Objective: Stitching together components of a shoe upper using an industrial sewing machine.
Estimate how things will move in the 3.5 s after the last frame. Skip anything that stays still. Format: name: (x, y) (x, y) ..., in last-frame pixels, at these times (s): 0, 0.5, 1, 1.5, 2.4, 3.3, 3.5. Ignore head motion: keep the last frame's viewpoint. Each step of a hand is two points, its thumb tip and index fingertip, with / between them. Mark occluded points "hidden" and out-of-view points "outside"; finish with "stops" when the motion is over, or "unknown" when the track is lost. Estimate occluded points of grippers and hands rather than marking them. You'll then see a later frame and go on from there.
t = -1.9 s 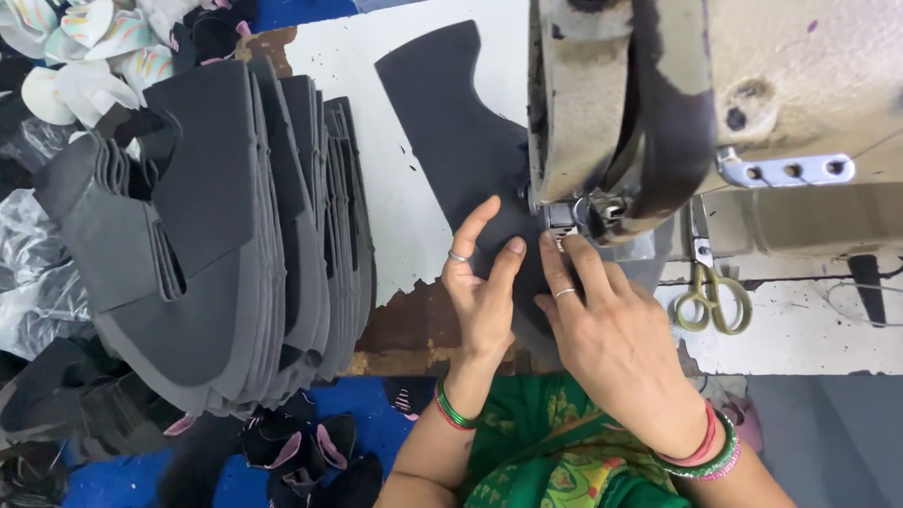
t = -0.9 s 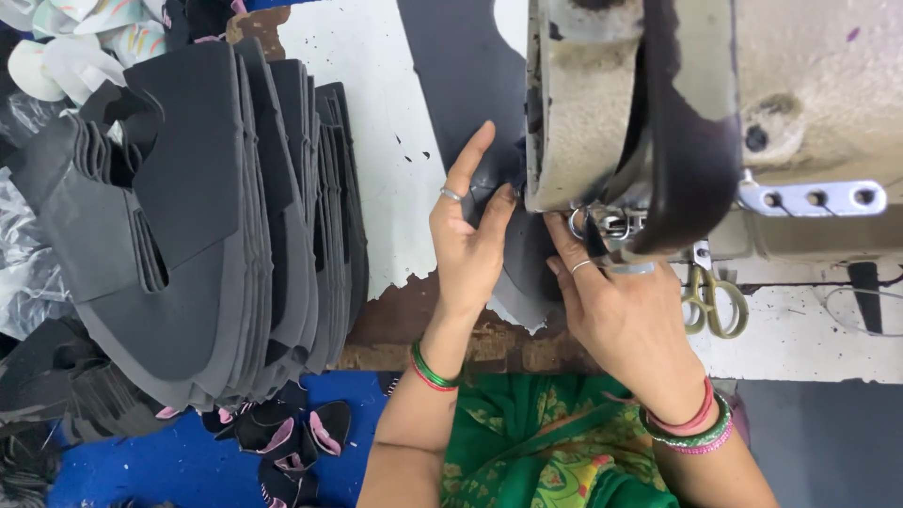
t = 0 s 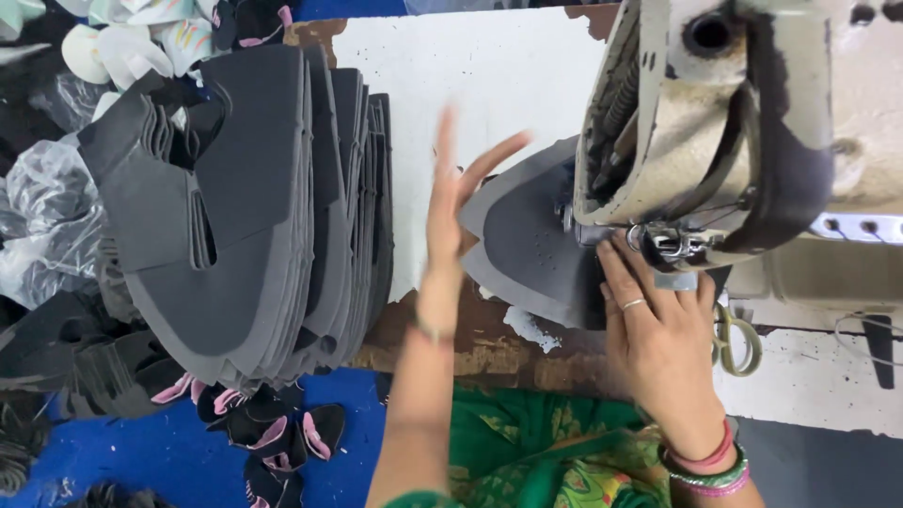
left hand: (468, 187)/(455, 120) (581, 272)/(547, 218) (565, 245)/(548, 177) (575, 215)/(589, 122) (552, 202)/(560, 182) (547, 182)/(555, 164) (549, 185)/(529, 132)
right hand: (611, 288)/(606, 245) (636, 292)/(595, 241) (634, 290)/(591, 221) (599, 271)/(605, 235) (602, 320)/(584, 281) (602, 314)/(577, 262) (611, 328)/(604, 287)

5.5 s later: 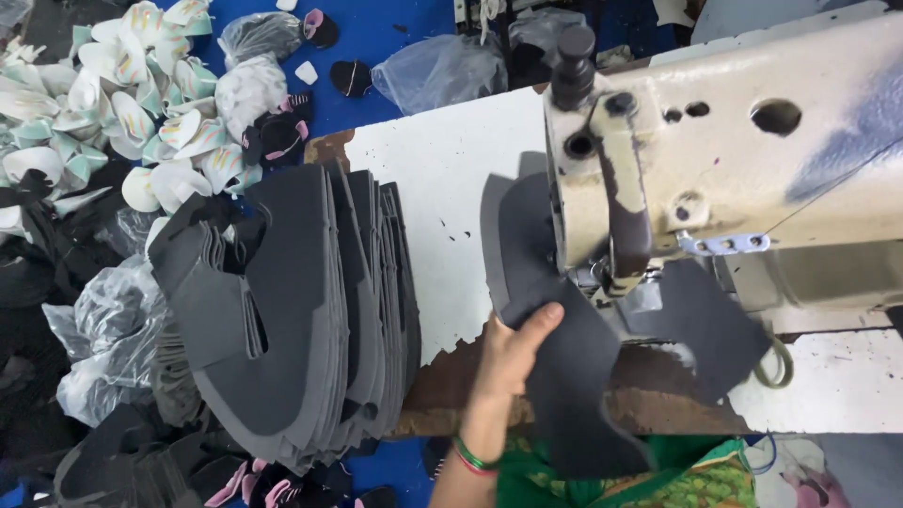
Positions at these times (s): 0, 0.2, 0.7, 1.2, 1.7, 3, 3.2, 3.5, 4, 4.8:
dark grey shoe upper: (562, 303) (565, 306) (556, 322) (506, 399) (533, 389) (538, 317) (544, 313) (541, 314) (545, 314) (535, 306)
left hand: (560, 309)/(557, 294) (553, 314)/(547, 291) (517, 371)/(514, 353) (468, 445)/(460, 401) (475, 415)/(478, 394) (526, 315)/(521, 278) (530, 315)/(530, 278) (527, 311)/(529, 274) (533, 310)/(533, 272) (525, 295)/(525, 257)

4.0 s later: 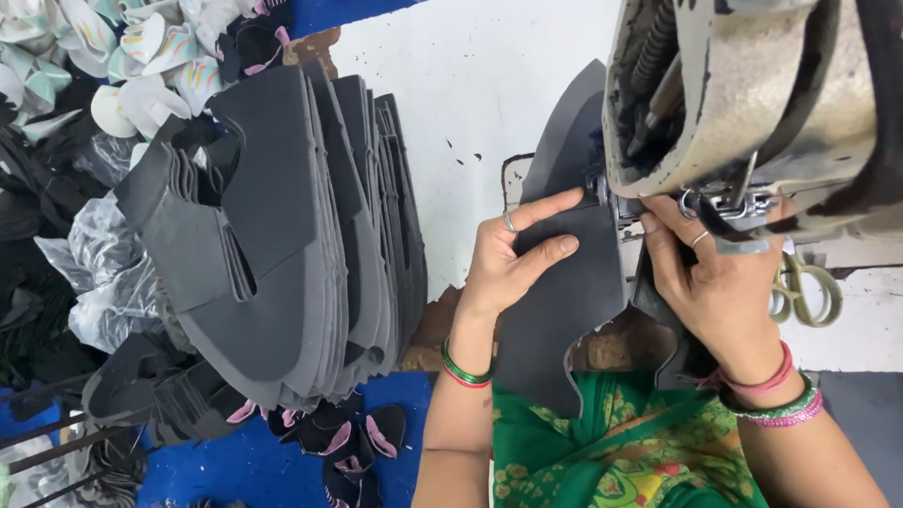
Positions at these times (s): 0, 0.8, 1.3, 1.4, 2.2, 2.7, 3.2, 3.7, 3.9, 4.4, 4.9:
dark grey shoe upper: (590, 247) (577, 238) (566, 220) (567, 215) (543, 180) (557, 190) stops
dark grey shoe upper: (254, 237) (254, 237) (254, 237) (254, 237) (254, 237) (254, 237) (251, 252) (251, 253) (222, 291) outside (738, 421)
left hand: (575, 244)/(575, 197) (565, 225)/(564, 178) (561, 201)/(556, 150) (559, 196)/(554, 145) (550, 133)/(548, 77) (389, 304)/(354, 268) (233, 297)/(151, 316) (231, 279)/(148, 285) (209, 301)/(60, 307) (427, 507)/(403, 452) (667, 378)/(656, 353)
right hand: (649, 217)/(651, 200) (639, 218)/(654, 215) (623, 262)/(661, 222) (628, 278)/(660, 230) (667, 249)/(670, 216) (719, 294)/(741, 268) (659, 340)/(648, 330) (654, 352)/(642, 330) (650, 356)/(638, 333) outside/(613, 428) (812, 437)/outside

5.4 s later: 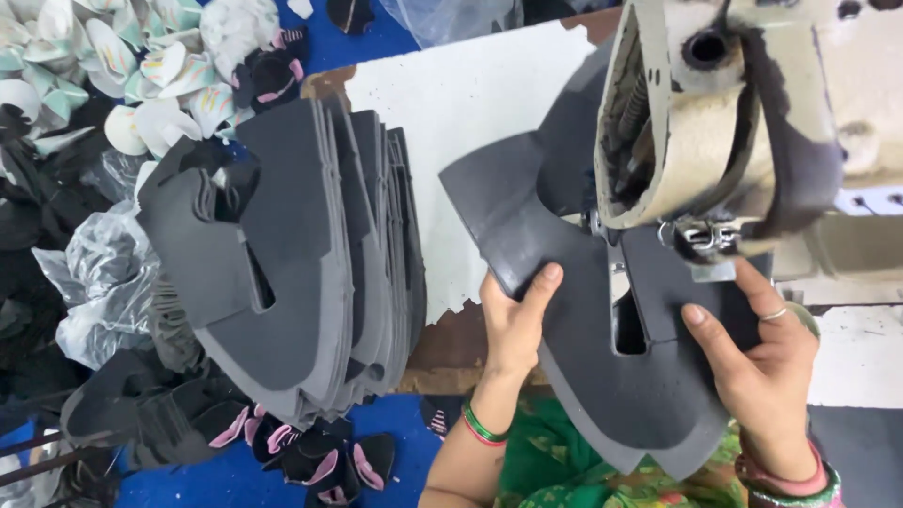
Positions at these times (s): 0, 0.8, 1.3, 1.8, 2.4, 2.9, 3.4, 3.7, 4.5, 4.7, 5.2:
dark grey shoe upper: (600, 325) (599, 274) (602, 254) (701, 269) (701, 269) (701, 269) (701, 269) (614, 274) (612, 229) (598, 222) (561, 163)
brass-handled scissors: (801, 319) (801, 319) (801, 319) (757, 280) (842, 309) (706, 312) (784, 270) stops
left hand: (556, 267)/(544, 248) (547, 241)/(534, 227) (534, 227)/(521, 211) (468, 188)/(481, 190) (490, 78)/(503, 81) (523, 87)/(535, 63) (498, 252)/(475, 198) (584, 290)/(557, 251) (574, 257)/(548, 217) (573, 247)/(544, 208) (560, 226)/(546, 193)
right hand: (690, 310)/(720, 267) (671, 284)/(688, 263) (677, 275)/(682, 274) (743, 329)/(773, 299) (859, 363)/(797, 321) (712, 347)/(680, 317) (757, 309)/(785, 289) (661, 323)/(664, 282) (630, 322)/(606, 257) (624, 306)/(610, 267) (631, 295)/(628, 283)

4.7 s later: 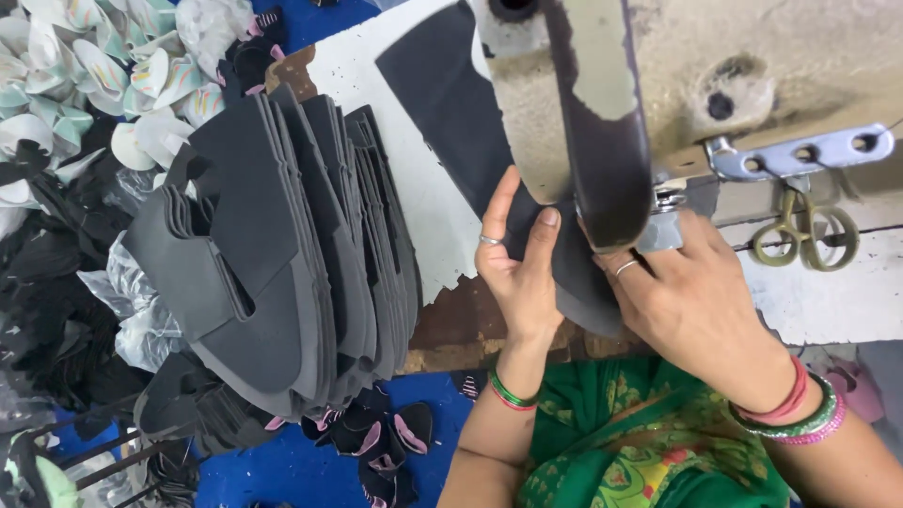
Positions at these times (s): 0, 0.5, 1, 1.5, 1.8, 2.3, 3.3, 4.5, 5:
dark grey shoe upper: (529, 205) (483, 139) (536, 198) (548, 215) (555, 214) (553, 198) (575, 225) (543, 166) (533, 146)
left hand: (555, 212)/(519, 171) (540, 188)/(520, 153) (564, 130)/(584, 89) (498, 262)/(443, 212) (604, 237)/(557, 190) (578, 214)/(536, 155) (556, 188)/(554, 162) (536, 105)/(536, 83) (489, 128)/(477, 93)
right hand: (618, 270)/(595, 230) (628, 254)/(622, 242) (597, 256)/(582, 208) (654, 238)/(612, 206) (673, 235)/(607, 199) (665, 226)/(598, 184) (610, 265)/(610, 242) (643, 226)/(610, 199) (674, 247)/(660, 215)

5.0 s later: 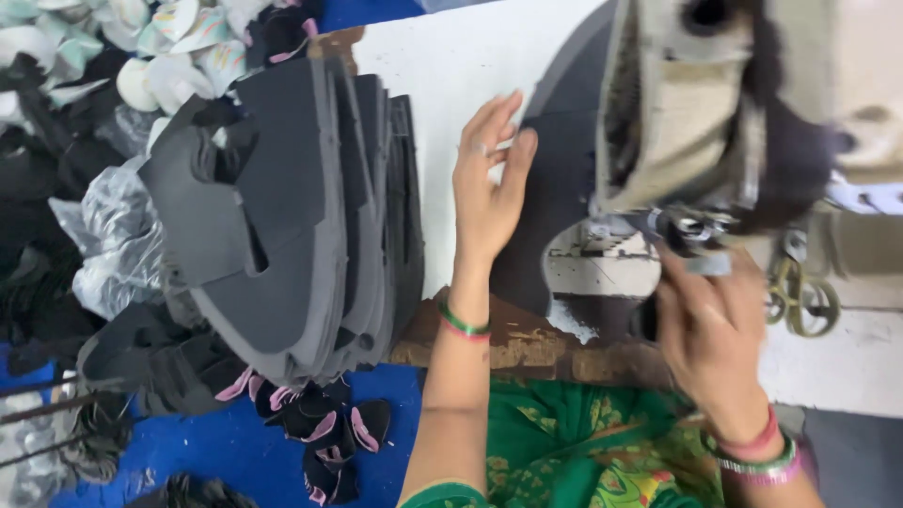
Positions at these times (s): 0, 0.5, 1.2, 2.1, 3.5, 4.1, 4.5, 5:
dark grey shoe upper: (268, 219) (268, 219) (216, 245) (634, 383) (613, 257) (703, 293) stops
brass-handled scissors: (794, 275) hidden hidden hidden hidden (816, 300) (809, 263) (855, 326)
left hand: (529, 143)/(524, 110) (226, 268)/(149, 276) (210, 301)/(167, 279) (579, 389)/(575, 353) (555, 251)/(538, 226) (471, 212)/(482, 196) (490, 151)/(498, 147) (511, 153)/(514, 141)
right hand: (673, 289)/(668, 256) (641, 352)/(645, 337) (636, 350)/(637, 330) (696, 429)/(793, 388) (668, 279)/(684, 256) (754, 324)/(786, 301) (774, 300)/(817, 286) (854, 383)/(798, 332)

